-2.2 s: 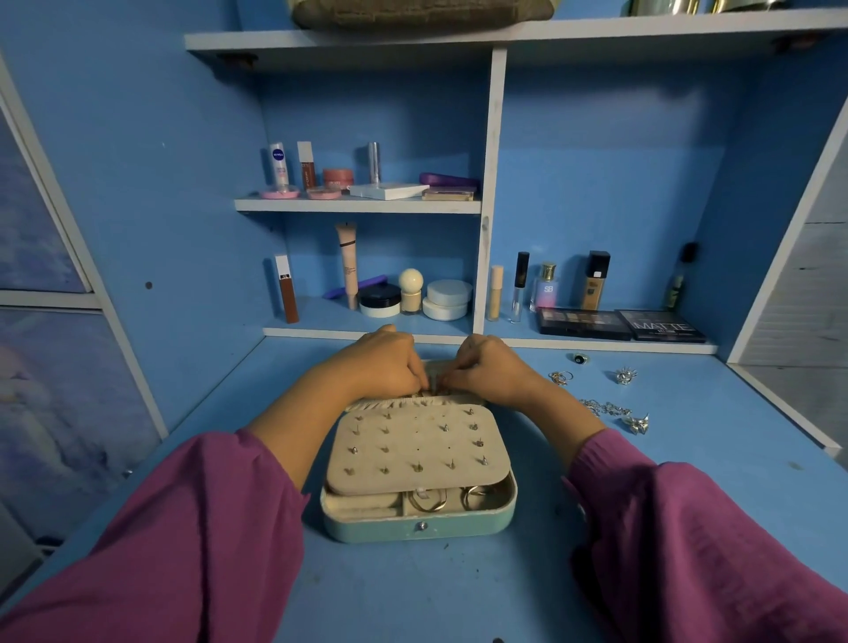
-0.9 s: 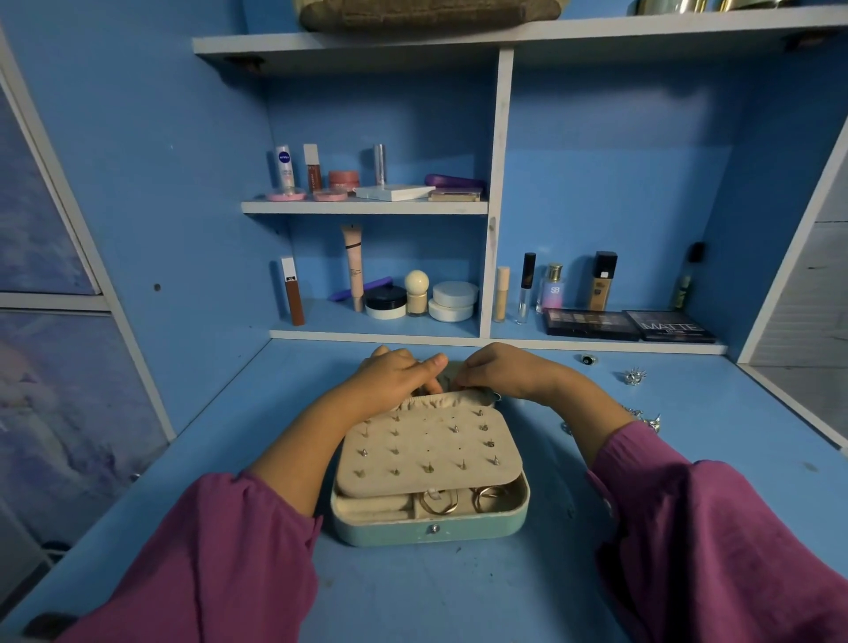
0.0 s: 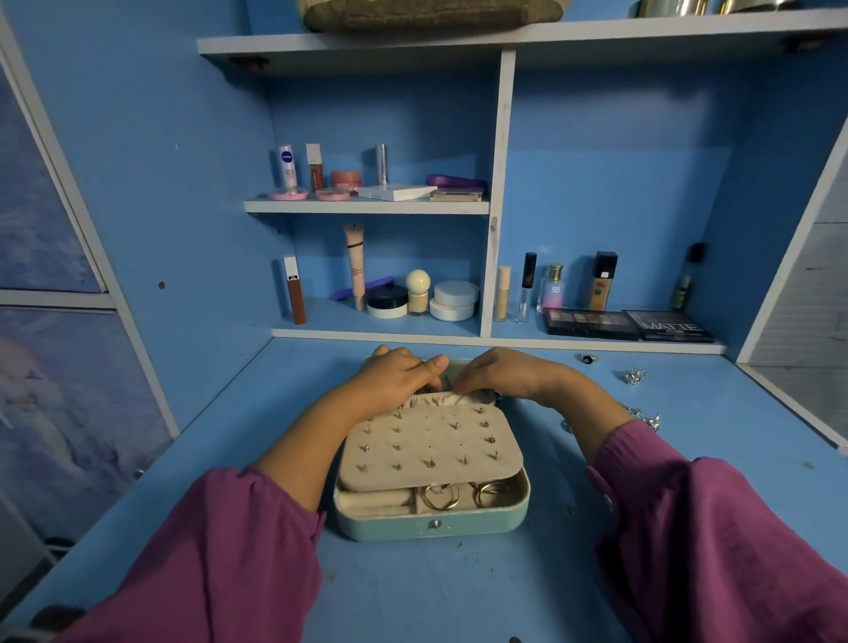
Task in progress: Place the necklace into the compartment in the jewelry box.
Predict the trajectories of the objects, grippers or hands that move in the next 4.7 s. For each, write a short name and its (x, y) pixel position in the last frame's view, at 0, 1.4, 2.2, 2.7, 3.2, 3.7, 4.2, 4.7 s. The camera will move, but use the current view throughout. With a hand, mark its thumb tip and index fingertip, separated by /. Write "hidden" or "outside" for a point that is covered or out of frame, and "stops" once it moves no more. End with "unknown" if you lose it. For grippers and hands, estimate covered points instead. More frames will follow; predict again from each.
thin silver chain necklace: hidden (559, 399) (549, 393) (466, 353) (454, 377) (441, 382) stops
left hand: (441, 355)/(443, 389) (444, 366)/(451, 366) (430, 349)/(439, 347) (455, 347)/(463, 330) (429, 356)/(435, 348) (428, 365)/(442, 367) (430, 363)/(428, 386) (430, 367)/(435, 384)
right hand: (451, 387)/(457, 397) (544, 374)/(538, 378) (526, 369)/(527, 369) (455, 315)/(467, 304) (464, 350)/(457, 349) (452, 368)/(445, 369) (449, 364)/(455, 374) (451, 368)/(460, 376)

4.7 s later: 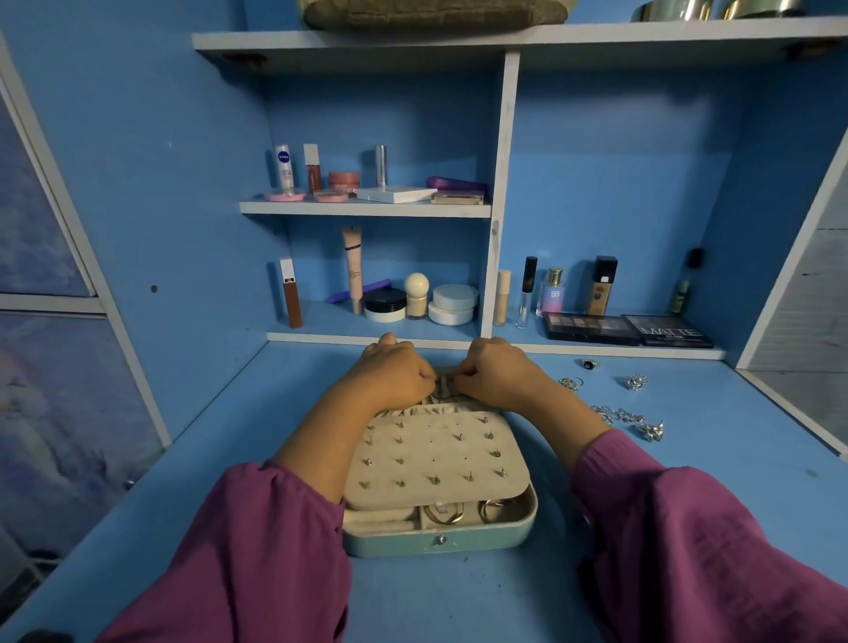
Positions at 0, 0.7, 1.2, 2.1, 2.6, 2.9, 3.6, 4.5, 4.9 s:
thin silver chain necklace: (444, 386) (451, 389) (451, 392) (455, 394) (452, 392) (449, 393) (462, 393) stops
fine silver chain necklace: (571, 383) (571, 383) (571, 383) (571, 383) (571, 383) (571, 383) (571, 383) (528, 364) (505, 354)
left hand: (431, 373)/(436, 390) (432, 386)/(440, 404) (441, 378)/(435, 399) (446, 395)/(449, 401) (446, 389)/(444, 397) (447, 395)/(443, 402) (445, 376)/(449, 378) (448, 360)/(453, 364) (462, 342)/(466, 336)
right hand: (452, 374)/(460, 382) (458, 381)/(464, 398) (460, 387)/(457, 400) (467, 387)/(458, 388) (459, 372)/(455, 393) (450, 381)/(458, 406) (466, 381)/(464, 385) (567, 370)/(576, 370) (521, 314)/(518, 333)

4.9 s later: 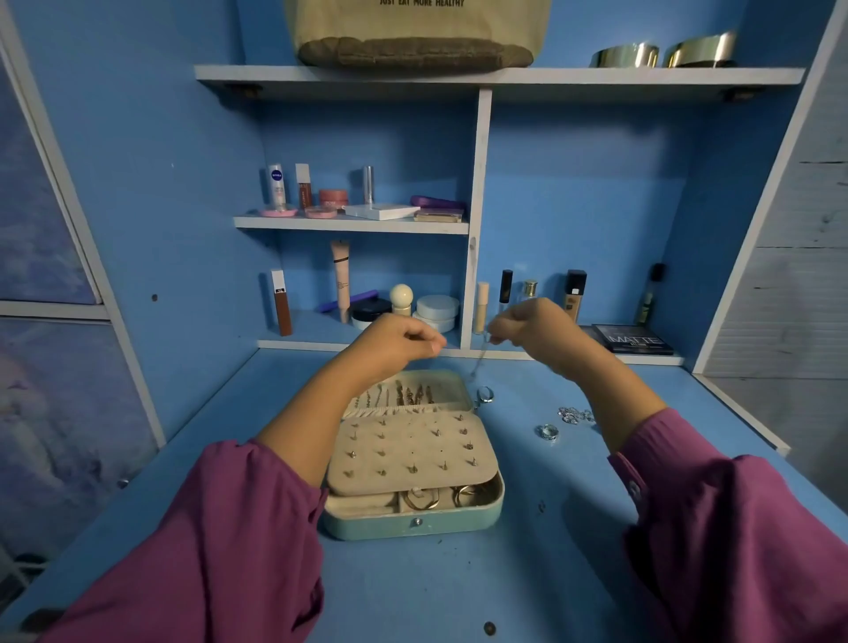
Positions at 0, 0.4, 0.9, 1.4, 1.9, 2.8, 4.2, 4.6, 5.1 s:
fine silver chain necklace: (480, 358) (463, 354) (446, 371) (443, 379) (442, 387) (450, 398) (452, 395) stops
left hand: (440, 347)/(445, 342) (452, 345)/(454, 345) (431, 357)/(439, 360) (428, 366)/(437, 374) (426, 377)/(434, 383) (428, 396)/(435, 406) (461, 381)/(442, 398) (441, 397)/(444, 400) (433, 379)/(437, 391)
right hand: (493, 322)/(492, 340) (464, 325)/(461, 339) (461, 357)/(459, 358) (461, 373)/(452, 377) (452, 376)/(453, 388) (459, 400)/(454, 399) stops

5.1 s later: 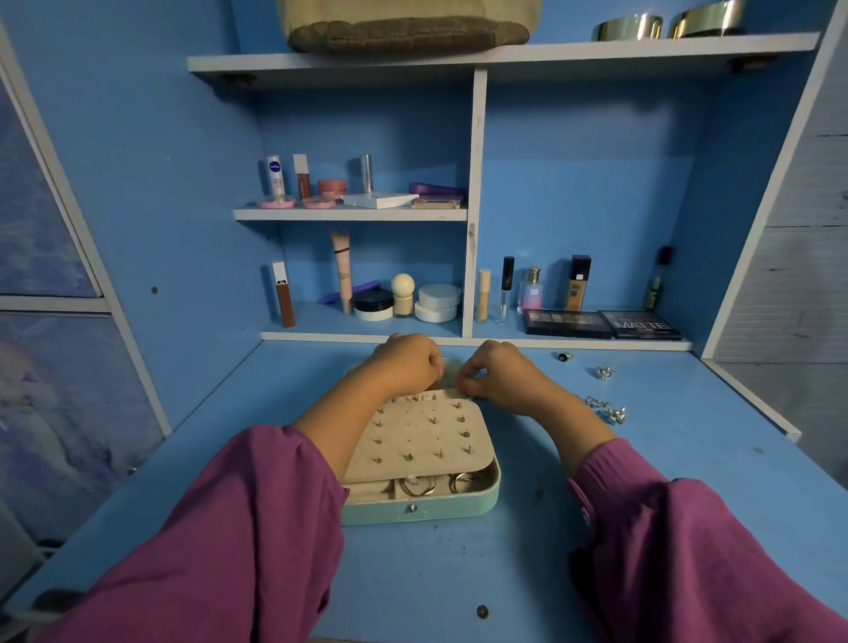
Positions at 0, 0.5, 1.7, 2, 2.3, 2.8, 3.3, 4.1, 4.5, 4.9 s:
silver necklace with pendant: (598, 404) (598, 404) (598, 404) (598, 404) (598, 404) (589, 403) (581, 402) (533, 338) (466, 346) (430, 356)
left hand: (432, 367)/(437, 379) (437, 380)/(446, 392) (452, 355)/(436, 390) (453, 367)/(435, 389) (449, 375)/(428, 388) (425, 349)/(430, 369) (397, 346)/(410, 360) (390, 339)/(404, 351) (426, 355)/(430, 352) (430, 366)/(430, 352)
right hand: (459, 385)/(456, 385) (460, 381)/(457, 383) (456, 375)/(457, 388) (455, 377)/(459, 381) (454, 376)/(458, 383) (481, 366)/(473, 373) (563, 395)/(580, 389) (551, 307)/(544, 325) (477, 324)/(473, 331) (435, 351)/(439, 348)

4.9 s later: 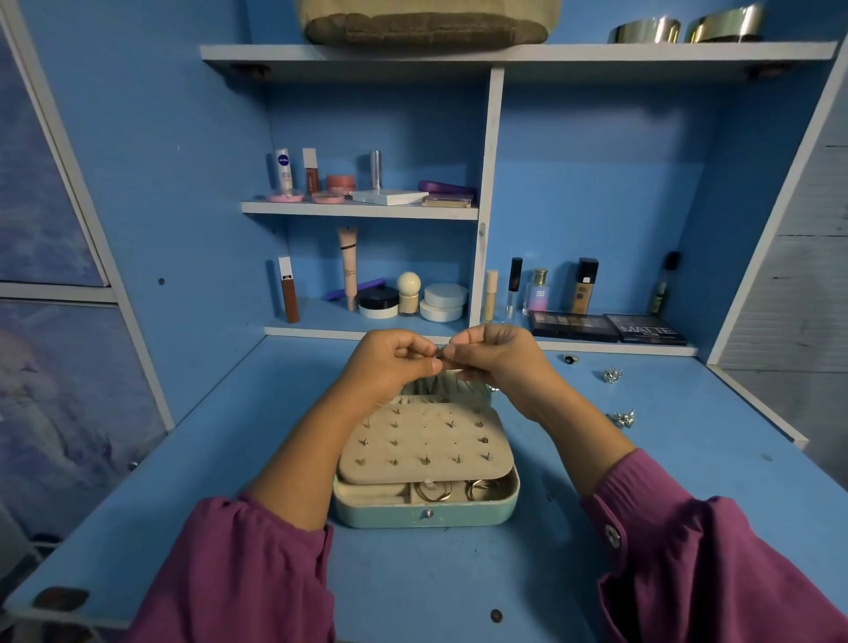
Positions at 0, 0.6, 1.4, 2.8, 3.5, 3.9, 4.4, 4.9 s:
silver necklace with pendant: (444, 355) (421, 364) (409, 338) (465, 354) (466, 350) (462, 361) (461, 375) (464, 381)
left hand: (440, 365)/(440, 351) (407, 331)/(413, 322) (332, 306)/(335, 300) (462, 387)/(465, 386) (461, 363)/(467, 347) (455, 357)/(457, 348) (438, 358)/(462, 365) (442, 374)/(462, 386)
right hand: (446, 350)/(450, 348) (464, 351)/(460, 359) (516, 357)/(521, 373) (473, 312)/(469, 320) (474, 326)/(469, 330) (472, 344)/(471, 351) (476, 367)/(466, 366) (473, 375)/(475, 390)

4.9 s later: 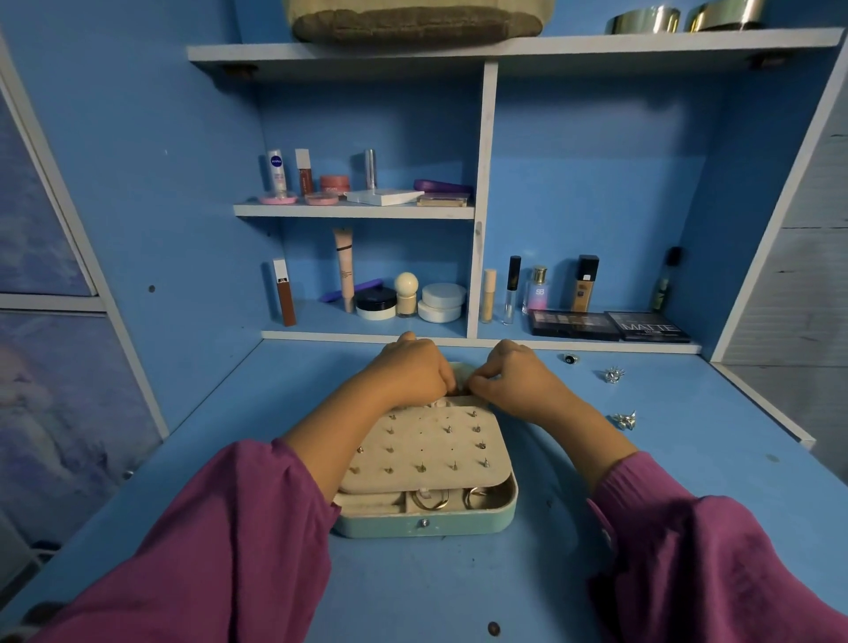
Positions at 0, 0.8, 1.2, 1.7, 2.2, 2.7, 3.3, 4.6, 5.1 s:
left hand: (439, 377)/(460, 389) (446, 372)/(452, 372) (452, 366)/(456, 368) (439, 368)/(459, 375) (451, 373)/(450, 380) (444, 343)/(441, 352) (435, 363)/(435, 369) (450, 383)/(452, 398) (451, 360)/(449, 391)
right hand: (471, 378)/(473, 393) (466, 375)/(471, 377) (459, 358)/(458, 361) (472, 368)/(471, 369) (466, 369)/(467, 366) (468, 366)/(461, 361) (475, 365)/(465, 375) (468, 387)/(462, 389) (467, 387)/(463, 388)

